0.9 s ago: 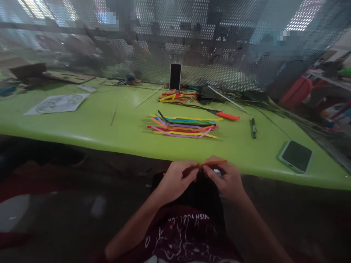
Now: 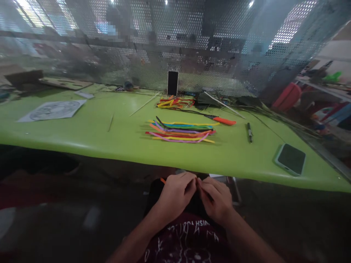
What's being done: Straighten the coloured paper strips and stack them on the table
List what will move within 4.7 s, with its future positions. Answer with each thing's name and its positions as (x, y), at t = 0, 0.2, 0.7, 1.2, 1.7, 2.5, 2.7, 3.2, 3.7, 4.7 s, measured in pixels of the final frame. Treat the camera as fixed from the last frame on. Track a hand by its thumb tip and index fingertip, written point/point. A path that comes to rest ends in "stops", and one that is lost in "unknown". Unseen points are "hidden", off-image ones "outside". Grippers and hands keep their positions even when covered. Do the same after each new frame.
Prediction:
orange paper strip: (197, 180) (200, 181) (199, 184) (198, 186) (201, 187) (205, 185) (204, 186) (199, 192) (198, 190) (208, 173)
left hand: (194, 180)/(197, 187) (197, 183)/(201, 184) (195, 185)/(197, 195) (192, 190)/(196, 201) (192, 190)/(193, 203) (192, 190)/(192, 201) (192, 192)/(193, 201) (191, 189)/(191, 199) (190, 191)/(192, 202) (192, 188)/(191, 199)
right hand: (201, 187)/(196, 186) (205, 182)/(200, 182) (205, 182)/(200, 183) (203, 184)/(198, 187) (198, 188)/(195, 189) (194, 185)/(192, 189) (198, 184)/(195, 189) (195, 187)/(192, 193) (193, 189)/(194, 192) (209, 166)/(206, 177)

